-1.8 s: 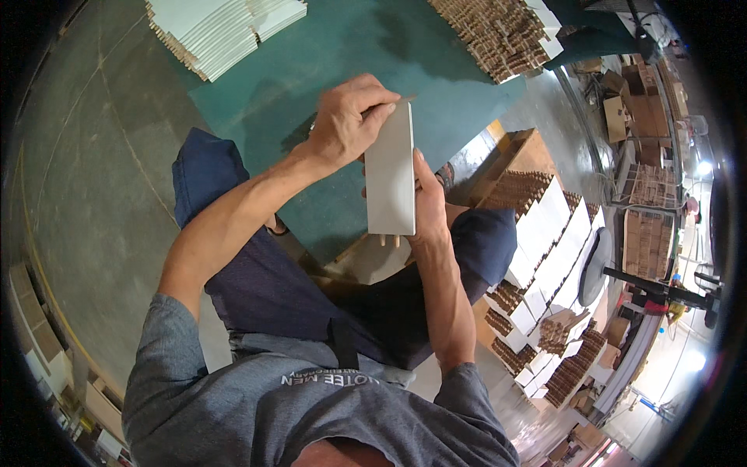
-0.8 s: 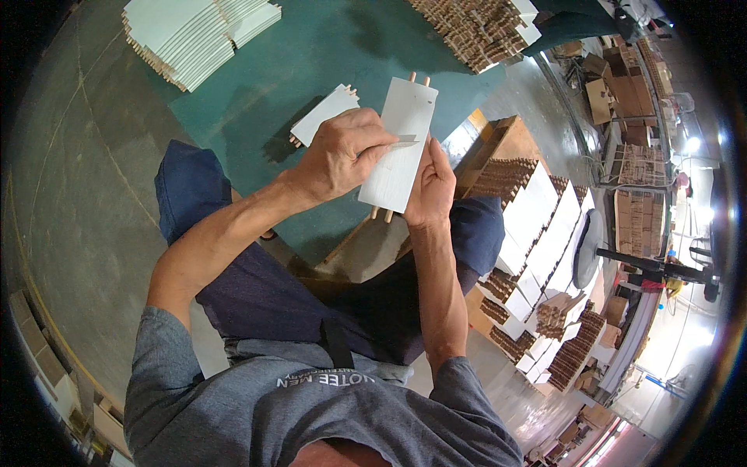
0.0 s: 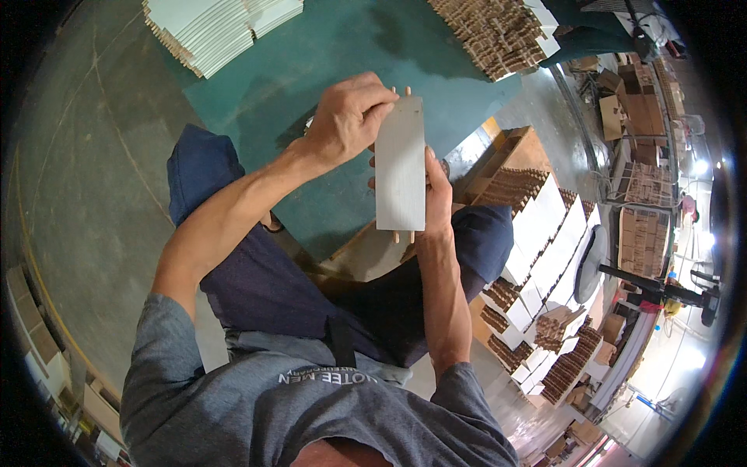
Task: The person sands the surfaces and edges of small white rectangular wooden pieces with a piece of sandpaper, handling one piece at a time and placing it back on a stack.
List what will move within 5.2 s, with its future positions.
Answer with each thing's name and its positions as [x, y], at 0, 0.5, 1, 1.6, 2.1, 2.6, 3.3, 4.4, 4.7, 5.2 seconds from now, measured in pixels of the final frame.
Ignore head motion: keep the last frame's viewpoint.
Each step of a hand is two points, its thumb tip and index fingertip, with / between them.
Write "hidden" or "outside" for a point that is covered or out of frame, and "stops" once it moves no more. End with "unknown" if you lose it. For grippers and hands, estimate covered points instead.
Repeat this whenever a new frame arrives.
white rectangular wooden piece with dowels: [400, 163] [402, 165] [420, 167] [404, 172] [423, 174] [429, 166] [400, 165] [404, 168] [405, 170] [416, 156]
thin metal scraper blade: [392, 102] [395, 106] [406, 128] [415, 150] [391, 74] [395, 87] [405, 101] [416, 144] [388, 88] [394, 92]
left hand: [389, 106]/[394, 101] [389, 110]/[394, 104] [404, 134]/[408, 131] [404, 139]/[406, 138] [383, 79]/[385, 74] [386, 93]/[388, 88] [399, 110]/[403, 102] [411, 140]/[414, 140] [384, 83]/[386, 79] [409, 186]/[423, 185]
right hand: [429, 149]/[391, 141] [428, 152]/[394, 142] [449, 154]/[417, 139] [435, 157]/[403, 148] [452, 158]/[409, 136] [468, 154]/[419, 129] [433, 151]/[399, 143] [436, 154]/[405, 139] [438, 152]/[398, 135] [446, 141]/[415, 129]

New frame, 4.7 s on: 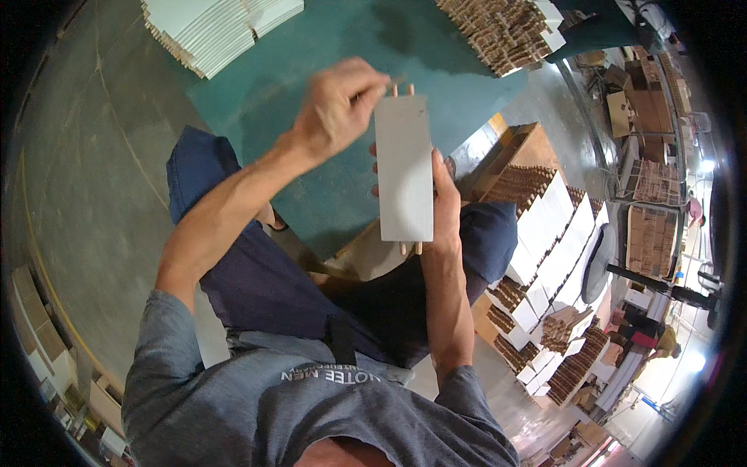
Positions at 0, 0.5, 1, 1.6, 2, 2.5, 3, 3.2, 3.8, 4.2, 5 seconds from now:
white rectangular wooden piece with dowels: [405, 168] [418, 153] [420, 159] [412, 160] [424, 172] [417, 166] [422, 170] [426, 173] [423, 173] [419, 181] [419, 187]
thin metal scraper blade: [385, 84] [391, 89] [397, 93] [401, 117] [427, 145] [409, 144] [416, 143] [418, 144] [416, 143] [416, 147] [414, 151]
left hand: [381, 80]/[382, 75] [409, 184]/[423, 183] [395, 103]/[391, 93] [397, 122]/[385, 94] [419, 150]/[406, 148] [401, 149]/[389, 160] [408, 146]/[390, 159] [408, 148]/[390, 160] [407, 146]/[388, 160] [401, 147]/[379, 156] [404, 150]/[378, 159]
right hand: [438, 149]/[398, 132] [448, 138]/[416, 126] [453, 146]/[412, 124] [418, 162]/[408, 146] [448, 143]/[433, 136] [433, 148]/[425, 137] [441, 145]/[427, 134] [443, 144]/[429, 137] [436, 147]/[424, 140] [436, 154]/[420, 141] [432, 155]/[417, 154]

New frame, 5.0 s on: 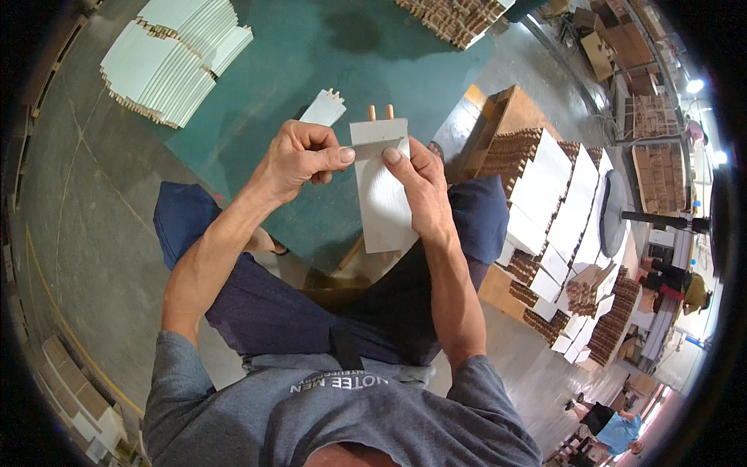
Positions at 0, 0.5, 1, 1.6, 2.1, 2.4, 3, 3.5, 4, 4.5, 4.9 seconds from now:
white rectangular wooden piece with dowels: [384, 186] [381, 183] [377, 197] [381, 197] [361, 186] [380, 189] [376, 172] [404, 185] [399, 190] stops
thin metal scraper blade: [368, 152] [369, 152] [367, 158] [368, 160] [332, 143] [348, 139] [355, 126] [391, 148] [383, 152] [390, 153] [390, 157]
left hand: [355, 154]/[335, 169] [358, 156]/[341, 173] [351, 160]/[334, 171] [359, 163]/[347, 180] [322, 141]/[309, 149] [330, 133]/[319, 140] [343, 119]/[326, 137] [377, 140]/[365, 150] [369, 142]/[353, 159] [371, 145]/[358, 165] [372, 149]/[360, 172]
right hand: [387, 150]/[376, 153] [385, 152]/[374, 146] [371, 164]/[368, 153] [378, 157]/[372, 161] [354, 165]/[353, 132] [380, 164]/[371, 145] [393, 145]/[377, 142] [408, 170]/[402, 147] [407, 155]/[393, 152] [404, 159]/[396, 160] [403, 165]/[398, 164]

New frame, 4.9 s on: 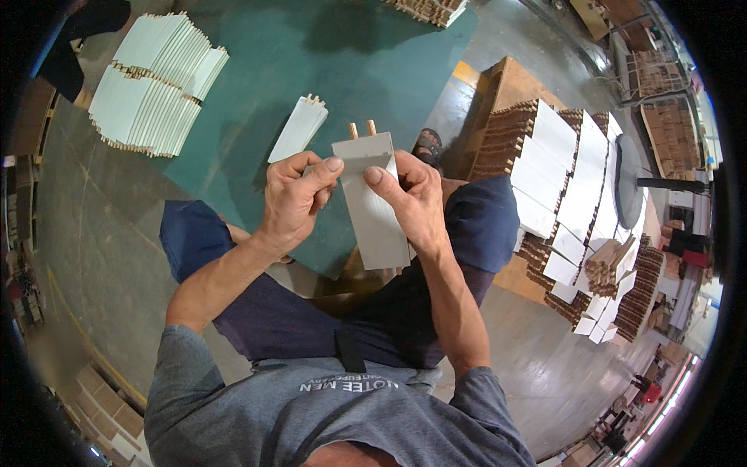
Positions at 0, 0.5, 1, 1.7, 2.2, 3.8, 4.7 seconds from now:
white rectangular wooden piece with dowels: [373, 202] [374, 202] [376, 205] [367, 192] [366, 167] [358, 176] [371, 180]
thin metal scraper blade: [356, 165] [357, 165] [357, 169] [333, 137] [357, 173] [352, 160] [348, 160]
left hand: [335, 160]/[328, 184] [338, 159]/[324, 184] [336, 163]/[325, 190] [310, 148]/[322, 159] [339, 184]/[337, 186] [332, 163]/[335, 174] [334, 164]/[335, 147]
right hand: [369, 171]/[369, 169] [368, 168]/[365, 166] [366, 175]/[366, 170] [388, 151]/[368, 154] [403, 140]/[390, 139] [370, 158]/[370, 144] [374, 147]/[370, 146]

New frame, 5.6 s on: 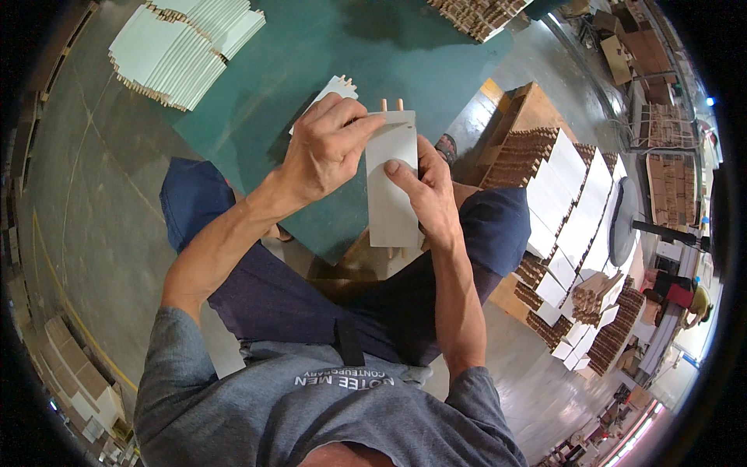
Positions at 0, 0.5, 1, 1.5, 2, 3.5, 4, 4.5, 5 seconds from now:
white rectangular wooden piece with dowels: [392, 180] [389, 185] [392, 188] [392, 189] [390, 190] [343, 208] [336, 207] stops
thin metal scraper blade: [390, 124] [387, 130] [394, 148] [388, 121] [383, 116] [343, 190] [337, 187] stops
left hand: [359, 132]/[381, 119] [364, 140]/[383, 127] [374, 142]/[391, 133] [369, 138]/[387, 124] [365, 121]/[381, 112] [335, 197]/[337, 194] [327, 196]/[334, 188] [325, 197]/[331, 192] [321, 199]/[329, 190]
right hand: [390, 161]/[389, 145] [386, 170]/[388, 139] [389, 172]/[386, 146] [390, 171]/[387, 152] [387, 175]/[385, 152] [346, 205]/[341, 208] [338, 204]/[333, 205] stops

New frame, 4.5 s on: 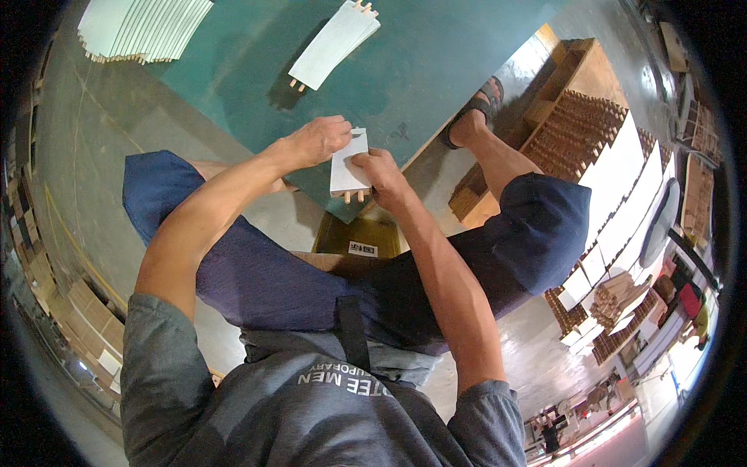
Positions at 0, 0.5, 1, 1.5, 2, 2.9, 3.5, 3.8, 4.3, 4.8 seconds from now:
white rectangular wooden piece with dowels: [350, 161] [352, 162] [353, 160] [353, 136] [372, 83] [358, 43] [334, 46] stops
thin metal scraper blade: [353, 135] [352, 135] [337, 96] [310, 31] [193, 0] outside outside [241, 4] [341, 122] [372, 105]
left hand: [338, 146]/[346, 140] [334, 147]/[344, 138] [342, 128]/[342, 127] [303, 44]/[305, 37] [185, 0]/outside outside outside outside [328, 83]/[332, 77] [366, 106]/[366, 98]
right hand: [352, 159]/[347, 160] [353, 158]/[348, 159] [354, 157]/[350, 159] [364, 138]/[364, 138] [400, 72]/[361, 82] [370, 36]/[365, 37] [355, 48]/[367, 52] [282, 47]/[293, 31] [374, 142]/[378, 129] [547, 230]/[551, 214]

